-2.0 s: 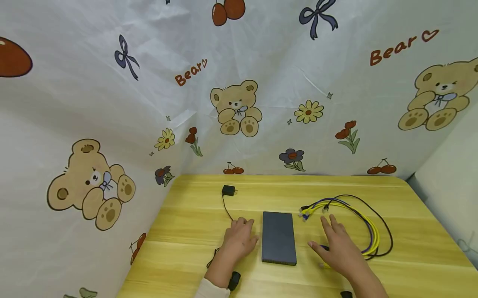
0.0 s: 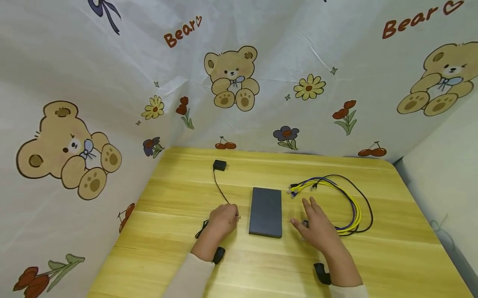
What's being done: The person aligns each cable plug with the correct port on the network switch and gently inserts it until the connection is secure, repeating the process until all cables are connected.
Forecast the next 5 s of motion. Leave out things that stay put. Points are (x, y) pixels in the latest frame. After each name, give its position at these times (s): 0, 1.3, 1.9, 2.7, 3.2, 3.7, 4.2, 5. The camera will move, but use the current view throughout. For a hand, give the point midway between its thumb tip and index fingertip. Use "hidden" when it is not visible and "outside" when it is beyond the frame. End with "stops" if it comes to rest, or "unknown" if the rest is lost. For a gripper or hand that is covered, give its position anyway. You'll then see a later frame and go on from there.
left hand: (241, 220) (247, 220) (250, 222) (255, 223) (256, 225) (257, 226) (258, 225) (253, 226)
right hand: (301, 211) (267, 220) (260, 221) (266, 217) stops

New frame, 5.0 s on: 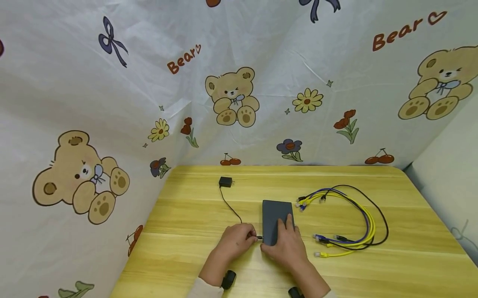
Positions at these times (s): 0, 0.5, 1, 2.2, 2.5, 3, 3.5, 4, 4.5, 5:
dark gray network switch: (276, 221) (276, 222) (276, 222) (280, 226) (280, 226) (280, 226) (280, 226) (280, 226) (281, 234) (280, 238)
left hand: (261, 241) (261, 240) (262, 242) (281, 232) (283, 240) (282, 240) (282, 241) (281, 244) (281, 252) (282, 256)
right hand: (274, 232) (274, 233) (274, 232) (309, 226) (314, 230) (322, 238) (321, 241) (317, 236) (317, 230) (320, 233)

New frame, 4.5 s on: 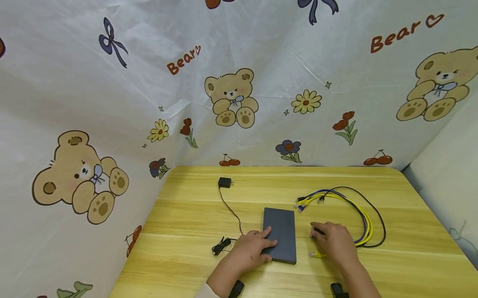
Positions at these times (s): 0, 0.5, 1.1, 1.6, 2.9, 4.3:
left hand: (280, 253) (280, 257) (294, 242) (299, 242) (302, 242) (304, 247)

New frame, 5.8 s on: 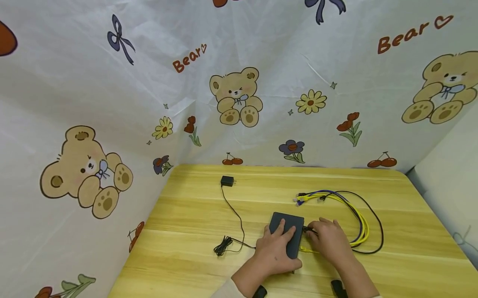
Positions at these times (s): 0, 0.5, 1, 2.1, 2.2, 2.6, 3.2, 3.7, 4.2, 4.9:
yellow ethernet cable: (365, 221) (365, 221) (365, 221) (365, 221) (360, 214) (358, 214) stops
right hand: (311, 232) (310, 232) (312, 230) (317, 237) (317, 237) (316, 242) (313, 248) (311, 241) stops

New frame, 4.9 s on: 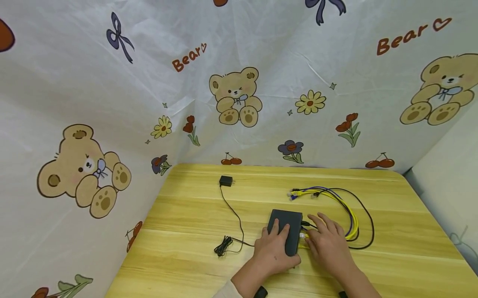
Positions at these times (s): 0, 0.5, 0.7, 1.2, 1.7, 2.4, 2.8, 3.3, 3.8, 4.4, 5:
right hand: (311, 240) (310, 239) (308, 239) (307, 235) (306, 235) (305, 234) (309, 248) (313, 247) (317, 253) (312, 257) (311, 247)

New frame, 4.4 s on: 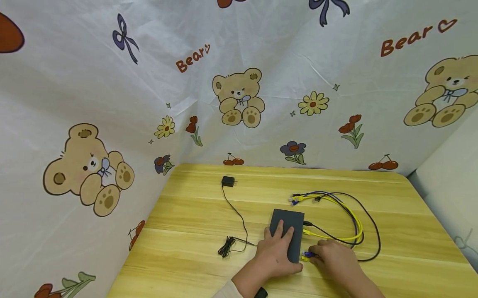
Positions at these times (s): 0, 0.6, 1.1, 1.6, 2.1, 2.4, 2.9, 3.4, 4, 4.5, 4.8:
right hand: (314, 258) (313, 249) (314, 245) (313, 245) (315, 249) (313, 248) (312, 250) (310, 248) (310, 245) (311, 260) (316, 255)

